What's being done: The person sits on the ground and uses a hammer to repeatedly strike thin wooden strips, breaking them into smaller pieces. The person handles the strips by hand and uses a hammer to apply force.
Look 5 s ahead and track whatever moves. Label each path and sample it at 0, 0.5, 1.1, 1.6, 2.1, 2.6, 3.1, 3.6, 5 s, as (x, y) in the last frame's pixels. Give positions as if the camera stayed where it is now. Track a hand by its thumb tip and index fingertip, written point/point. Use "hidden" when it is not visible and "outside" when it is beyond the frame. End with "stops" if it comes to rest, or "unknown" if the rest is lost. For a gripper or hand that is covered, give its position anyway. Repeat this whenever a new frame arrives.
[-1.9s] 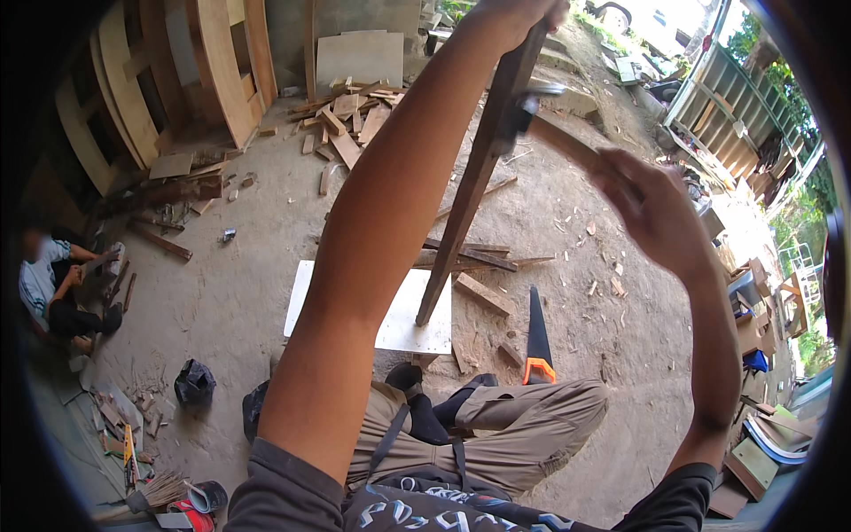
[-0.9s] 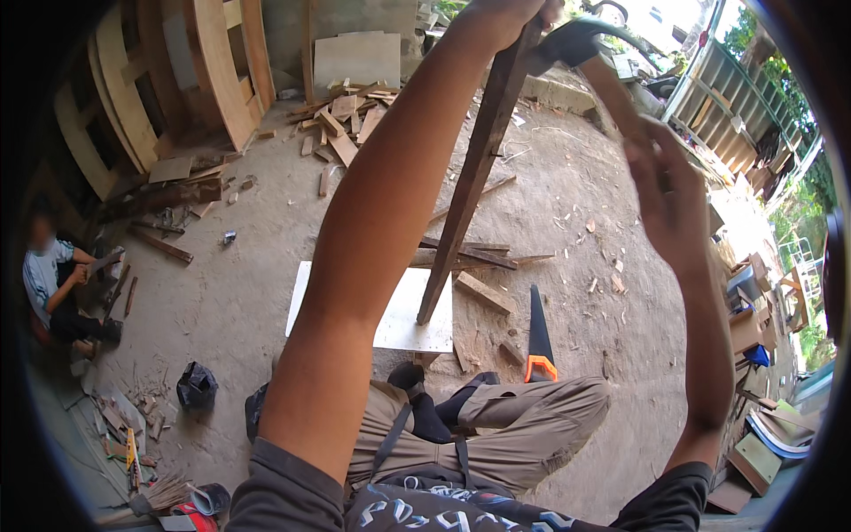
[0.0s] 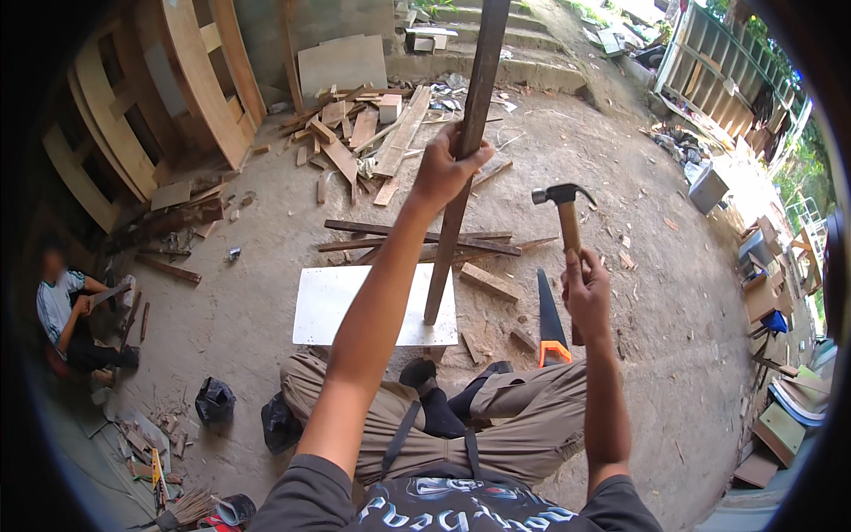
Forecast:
claw hammer with wooden handle: (572, 249) (548, 240) (509, 232) (510, 232) (516, 328) (502, 342) (514, 329) (532, 310) (520, 340)
long dark wooden strip: (468, 149) (517, 173) (513, 191) (507, 188) (425, 283) (416, 302) (430, 311) (434, 317) (434, 320)
left hand: (488, 142)/(479, 130) (439, 150)/(507, 156) (384, 184)/(447, 203) (466, 264)/(462, 261) (415, 293)/(397, 300) (386, 314)/(381, 301) (445, 309)/(428, 306) (434, 301)/(428, 305) (432, 304)/(426, 308)
right hand: (569, 254)/(565, 253) (504, 246)/(527, 242) (475, 237)/(493, 231) (482, 225)/(500, 228) (506, 314)/(504, 327) (506, 329)/(492, 336) (513, 324)/(512, 328) (522, 307)/(520, 302) (525, 329)/(523, 335)

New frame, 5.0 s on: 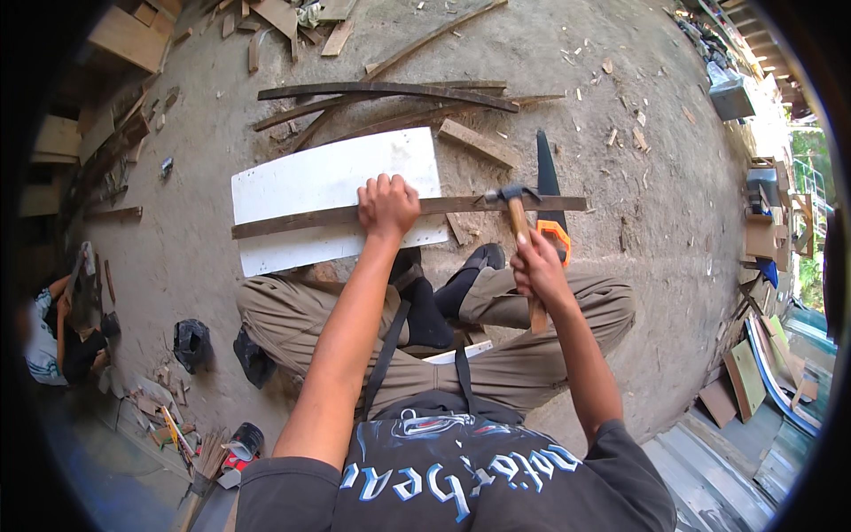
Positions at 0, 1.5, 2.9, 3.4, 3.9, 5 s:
claw hammer with wooden handle: (524, 246) (541, 217) (560, 220) (537, 219) (546, 216) (557, 225)
right hand: (532, 233)/(528, 239) (540, 208)/(532, 209) (546, 211)/(537, 210) (535, 207)/(526, 209) (538, 210)/(530, 211) (552, 210)/(542, 209)

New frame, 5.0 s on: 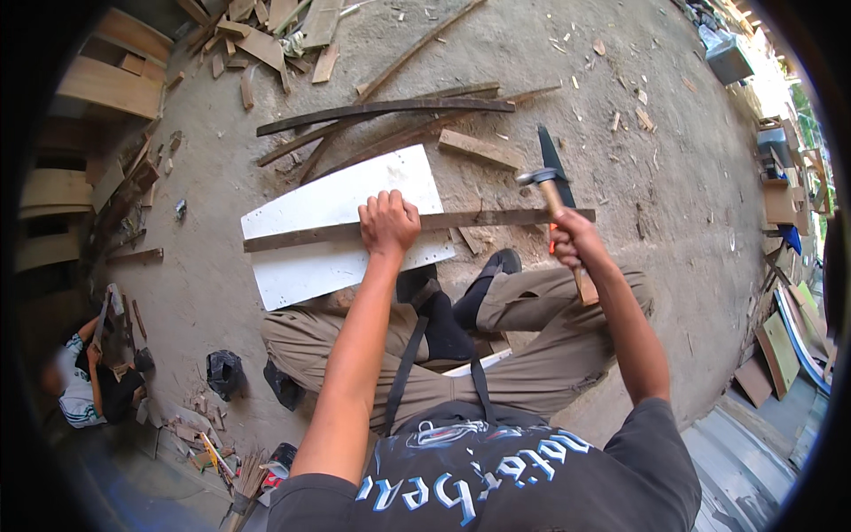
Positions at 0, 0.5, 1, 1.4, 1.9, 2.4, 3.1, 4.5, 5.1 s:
claw hammer with wooden handle: (562, 226) (534, 243) (526, 235) (534, 237) (532, 239) (520, 240) (523, 243) (514, 290) (532, 278)
long dark wooden strip: (420, 223) (416, 225) (419, 219) (432, 219) (431, 226) (421, 225) (396, 228) (425, 228) (425, 222)
left hand: (405, 203)/(398, 205) (403, 205)/(398, 207) (406, 196)/(399, 193) (471, 218)/(475, 203) (464, 221)/(466, 213) (453, 233)/(455, 209) (432, 225)/(419, 208) (416, 203)/(412, 212) (409, 202)/(406, 211)
right hand: (555, 211)/(546, 211) (533, 229)/(528, 232) (516, 224)/(520, 219) (522, 231)/(537, 218) (520, 233)/(538, 216) (511, 234)/(518, 229) (511, 237)/(516, 233) (518, 271)/(504, 284) (530, 267)/(515, 278)

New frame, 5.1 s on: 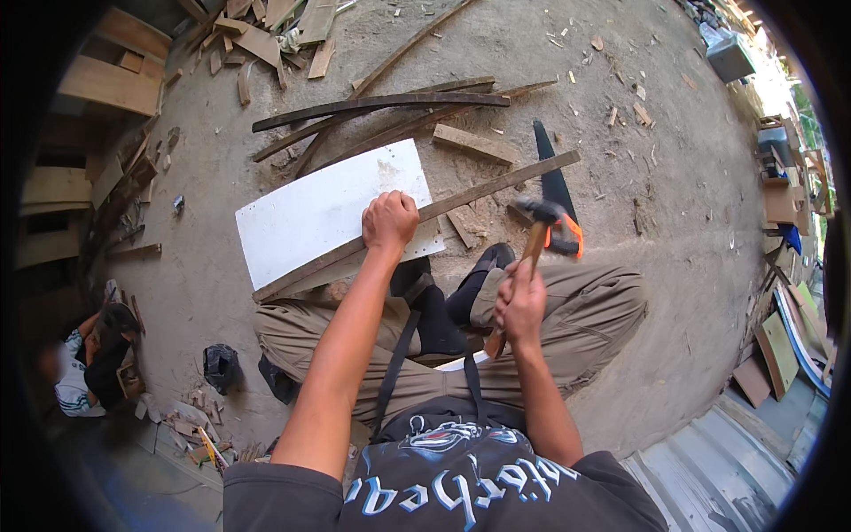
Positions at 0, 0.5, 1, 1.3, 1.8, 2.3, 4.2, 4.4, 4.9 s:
claw hammer with wooden handle: (524, 273) (551, 253) (543, 263) (492, 282) (498, 282) (505, 279) (520, 211) (523, 168) (517, 212)
left hand: (403, 195)/(400, 205) (407, 194)/(403, 206) (403, 190)/(399, 204) (406, 190)/(401, 202) (404, 191)/(402, 201) (412, 178)/(402, 196) (408, 194)/(405, 201) stops
right hand: (522, 261)/(507, 272) (550, 248)/(531, 259) (543, 253)/(524, 265) (491, 268)/(486, 281) (495, 271)/(488, 288) (497, 275)/(488, 286) (502, 191)/(509, 217) (511, 150)/(504, 170) (501, 197)/(506, 219)

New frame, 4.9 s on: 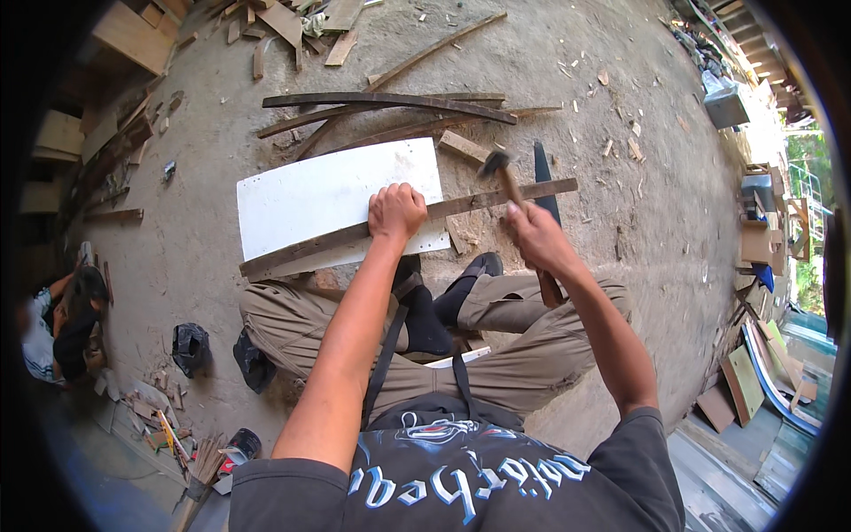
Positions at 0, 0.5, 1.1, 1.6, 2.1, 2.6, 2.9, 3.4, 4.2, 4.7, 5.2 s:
claw hammer with wooden handle: (523, 219) (520, 248) (529, 182) (521, 218) (515, 249) (509, 250) (498, 256) (514, 253) (488, 254) (481, 278) (506, 258)
right hand: (511, 204)/(511, 226) (506, 235)/(511, 250) (516, 182)/(516, 197) (510, 212)/(512, 225) (508, 242)/(516, 243) (499, 251)/(505, 250) (492, 259)/(499, 252) (498, 258)/(502, 259) (479, 254)/(483, 258) (470, 271)/(473, 277) (487, 252)/(489, 256)

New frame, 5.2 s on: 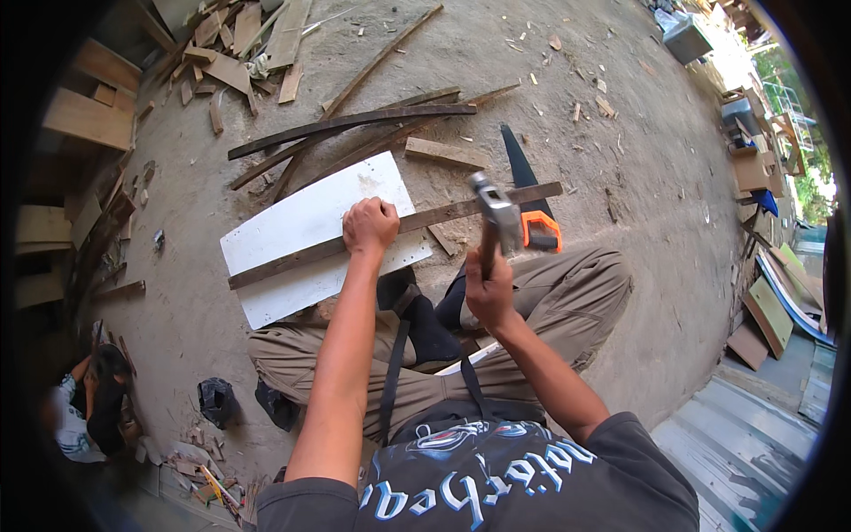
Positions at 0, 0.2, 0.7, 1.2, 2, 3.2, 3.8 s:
claw hammer with wooden handle: (487, 253) (477, 253) (485, 241) (529, 266) (532, 160) (493, 224) (541, 211)
long dark wooden strip: (396, 226) (395, 224) (394, 220) (365, 207) (456, 150) (406, 179) (421, 179)
left hand: (385, 204)/(381, 212) (386, 203)/(381, 210) (395, 199)/(383, 207) (358, 225)/(332, 232) (433, 233)/(424, 238) (399, 237)/(416, 253) (408, 239)/(427, 251)
right hand: (465, 252)/(470, 255) (465, 258)/(468, 266) (474, 241)/(474, 251) (512, 254)/(521, 256) (503, 138)/(495, 141) (483, 198)/(495, 187) (517, 185)/(524, 156)

